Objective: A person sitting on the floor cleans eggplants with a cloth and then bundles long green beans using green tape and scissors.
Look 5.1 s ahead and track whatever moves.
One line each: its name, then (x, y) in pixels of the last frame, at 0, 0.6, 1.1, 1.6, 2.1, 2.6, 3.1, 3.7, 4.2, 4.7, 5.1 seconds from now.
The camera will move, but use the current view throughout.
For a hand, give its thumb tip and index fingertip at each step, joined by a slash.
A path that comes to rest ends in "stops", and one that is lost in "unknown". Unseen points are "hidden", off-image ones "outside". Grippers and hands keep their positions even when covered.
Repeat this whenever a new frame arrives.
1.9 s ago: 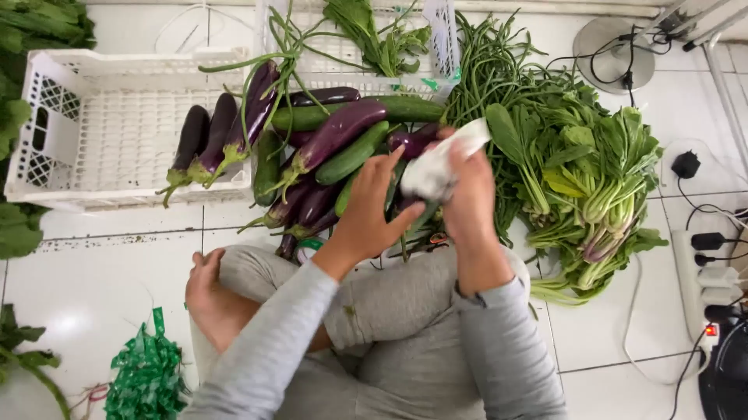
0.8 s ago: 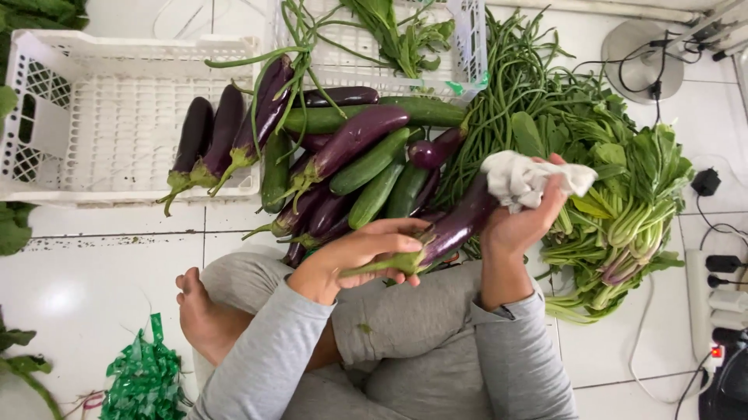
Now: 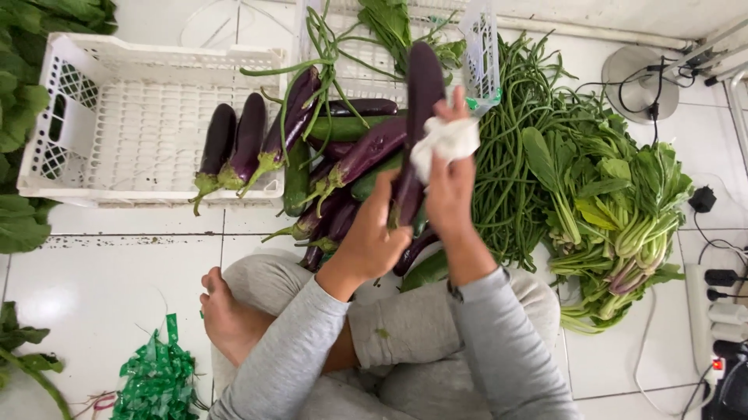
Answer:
white cloth: (446, 142) (504, 167) (476, 169) (409, 182) (384, 191) (380, 199) (389, 199) (455, 175) (435, 191) (500, 167) (424, 190)
long purple eggplant: (421, 128) (448, 189) (433, 197) (371, 199) (411, 203) (405, 204) (413, 205) (427, 172) (406, 160) (453, 181) (401, 145)
short purple eggplant: (291, 114) (291, 114) (291, 114) (291, 114) (291, 114) (302, 109) (215, 87) (236, 125) stops
left hand: (410, 223)/(413, 175) (450, 231)/(439, 182) (436, 227)/(435, 194) (336, 197)/(358, 163) (309, 174)/(272, 147) (291, 151)/(273, 143) (231, 131)/(223, 137) (428, 207)/(411, 158) (384, 177)/(390, 152) (444, 231)/(442, 177) (402, 192)/(407, 153)
right hand: (440, 144)/(457, 96) (512, 156)/(512, 134) (473, 186)/(515, 108) (373, 181)/(381, 169) (427, 152)/(409, 170) (412, 160)/(403, 178) (421, 164)/(414, 177) (450, 160)/(450, 154) (428, 199)/(441, 141) (524, 148)/(530, 107) (414, 184)/(428, 161)

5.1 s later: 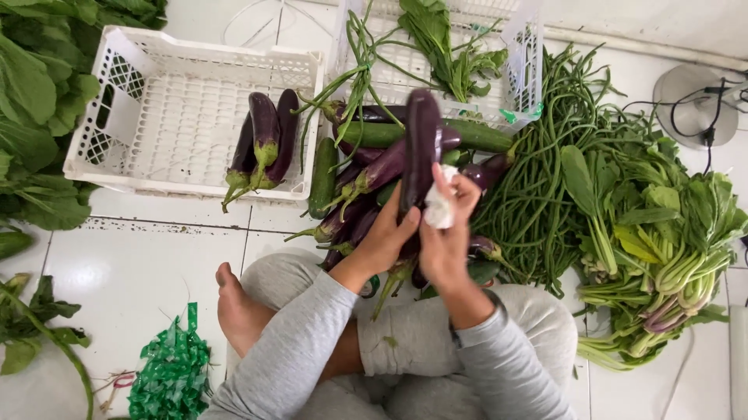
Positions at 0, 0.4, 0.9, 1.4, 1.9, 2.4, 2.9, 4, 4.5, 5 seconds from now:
white cloth: (441, 204) (511, 159) (427, 229) (519, 186) (479, 219) (531, 176) (417, 236) (465, 218) (525, 226) (530, 230)
long purple eggplant: (420, 157) (466, 207) (436, 175) (460, 206) (413, 173) (459, 203) (407, 145) (445, 182) (488, 197) (485, 200)
left hand: (417, 204)/(426, 166) (463, 261)/(455, 207) (408, 209)/(423, 191) (459, 263)/(459, 222) (392, 190)/(414, 173) (451, 265)/(452, 205) (376, 192)/(401, 178) (419, 213)/(426, 173) (408, 367)/(404, 361) (115, 313)/(76, 296)
right hand: (431, 197)/(446, 175) (529, 180)/(525, 177) (402, 216)/(398, 215) (510, 182)/(495, 146) (461, 189)/(450, 162) (538, 153)/(527, 123) (387, 254)/(373, 211) (406, 199)/(431, 182) (505, 175)/(493, 180) (495, 188)/(481, 181)

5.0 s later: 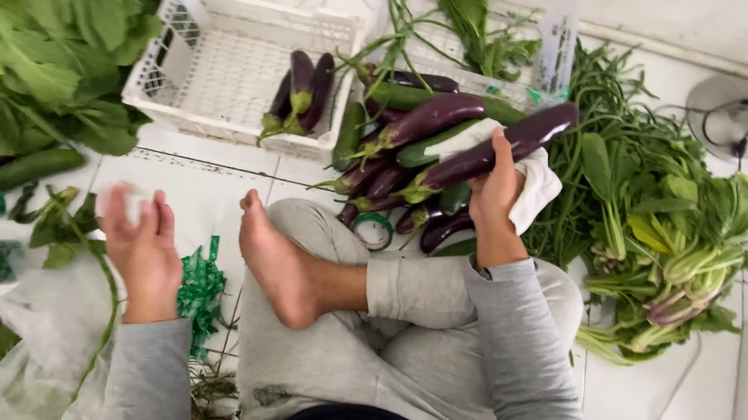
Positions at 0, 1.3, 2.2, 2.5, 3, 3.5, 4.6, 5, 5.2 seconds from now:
white cloth: (529, 181) (519, 135) (445, 183) (534, 150) (451, 143) (430, 133) (566, 92) (478, 123) (485, 109)
long purple eggplant: (491, 149) (474, 99) (474, 100) (490, 133) (449, 82) (412, 68) (490, 148) (462, 103) (437, 83)
left hand: (148, 207)/(118, 188) (458, 162)/(451, 121) (424, 139)/(445, 114) (466, 171)/(469, 123) (428, 134)/(421, 92) (422, 126)/(397, 78) (465, 182)/(469, 131) (453, 145)/(440, 96) (431, 128)/(420, 100)
right hand: (501, 136)/(489, 134) (465, 176)/(473, 152) (441, 167)/(472, 124) (541, 124)/(574, 99) (432, 126)/(457, 88) (448, 132)/(454, 114) (576, 100)/(573, 101) (482, 129)/(477, 104) (461, 147)/(472, 121)

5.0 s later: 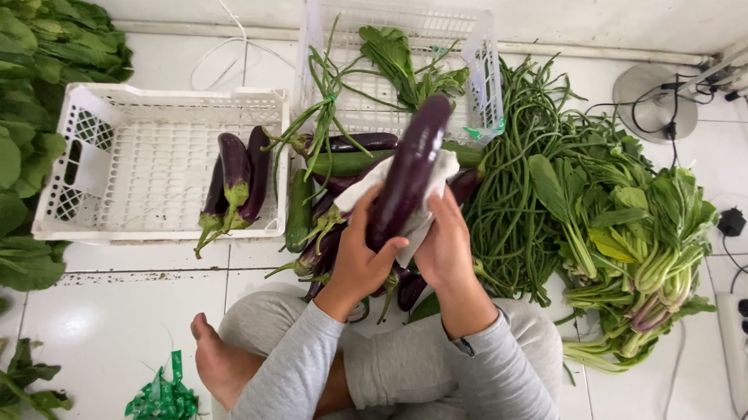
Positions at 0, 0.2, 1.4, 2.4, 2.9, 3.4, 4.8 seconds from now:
white cloth: (430, 187) (435, 178) (414, 202) (407, 195) (413, 201) (434, 209) (429, 219)
long purple eggplant: (409, 175) (379, 161) (449, 175) (439, 163) (449, 175) (455, 189) (421, 192)
left hand: (409, 231)/(384, 176) (383, 214)/(365, 176) (425, 247)/(415, 214) (413, 232)/(395, 213) (424, 238)/(409, 220) (434, 256)/(416, 235) (408, 248)/(411, 214)
right hand: (435, 194)/(425, 166) (419, 220)/(424, 192) (444, 185)/(507, 165) (400, 195)/(397, 203) (412, 195)/(434, 188) (445, 186)/(504, 168) (436, 198)/(445, 216)

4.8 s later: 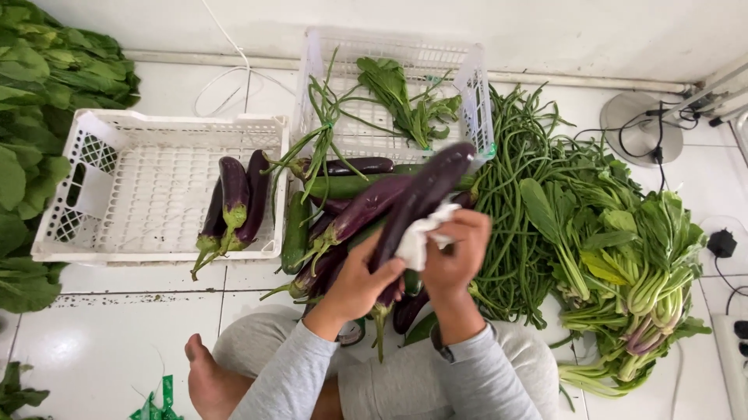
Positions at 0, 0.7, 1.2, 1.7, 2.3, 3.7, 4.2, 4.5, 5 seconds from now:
white cloth: (423, 236) (416, 254) (457, 251) (446, 260) (387, 263) (469, 246) (462, 233) (474, 226) (504, 216)
long purple eggplant: (415, 210) (412, 210) (395, 225) (414, 229) (378, 195) (260, 160) (262, 183) (264, 205) (264, 205)
green cucumber: (369, 229) (369, 229) (369, 229) (369, 229) (369, 229) (369, 229) (369, 229) (369, 229) (398, 226)
left hand: (403, 265)/(406, 231) (398, 255)/(405, 222) (389, 241)/(415, 240) (432, 290)/(431, 243) (371, 235)/(386, 210) (305, 201)/(249, 150) (291, 201)/(277, 173) (384, 226)/(382, 211) (387, 240)/(374, 219)
right hand: (430, 215)/(439, 233) (422, 223)/(440, 238) (473, 215)/(453, 218) (449, 218)/(460, 228) (383, 242)/(403, 252) (507, 196)/(502, 202) (511, 191)/(502, 201) (518, 187)/(518, 173) (536, 194)/(526, 180)

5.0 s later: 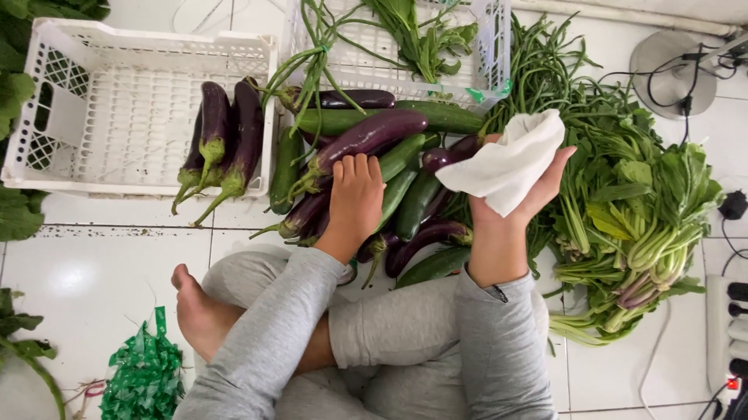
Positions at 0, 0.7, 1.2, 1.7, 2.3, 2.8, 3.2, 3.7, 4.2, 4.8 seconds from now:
white cloth: (508, 161) (465, 146) (375, 151) (421, 149) (415, 153) (477, 117) (375, 162) (484, 116) (354, 166) (392, 157)
green cucumber: (392, 161) (349, 129) (377, 126) (351, 106) (335, 118) (411, 169) (338, 90) (405, 160) (309, 90) (324, 126)
left hand: (382, 184)/(370, 162) (345, 140)/(376, 135) (422, 190)/(402, 139) (390, 166)/(382, 141) (372, 161)/(364, 137) (421, 209)/(407, 162) (346, 153)/(369, 127) (424, 211)/(422, 168) (343, 151)/(350, 120) (332, 144)/(361, 137)
right hand: (547, 137)/(537, 121) (521, 132)/(502, 102) (446, 145)/(453, 112) (433, 146)/(439, 109) (412, 156)/(429, 128) (509, 123)/(497, 94) (385, 168)/(401, 113) (506, 114)/(499, 91) (340, 180)/(352, 127) (386, 175)/(397, 117)

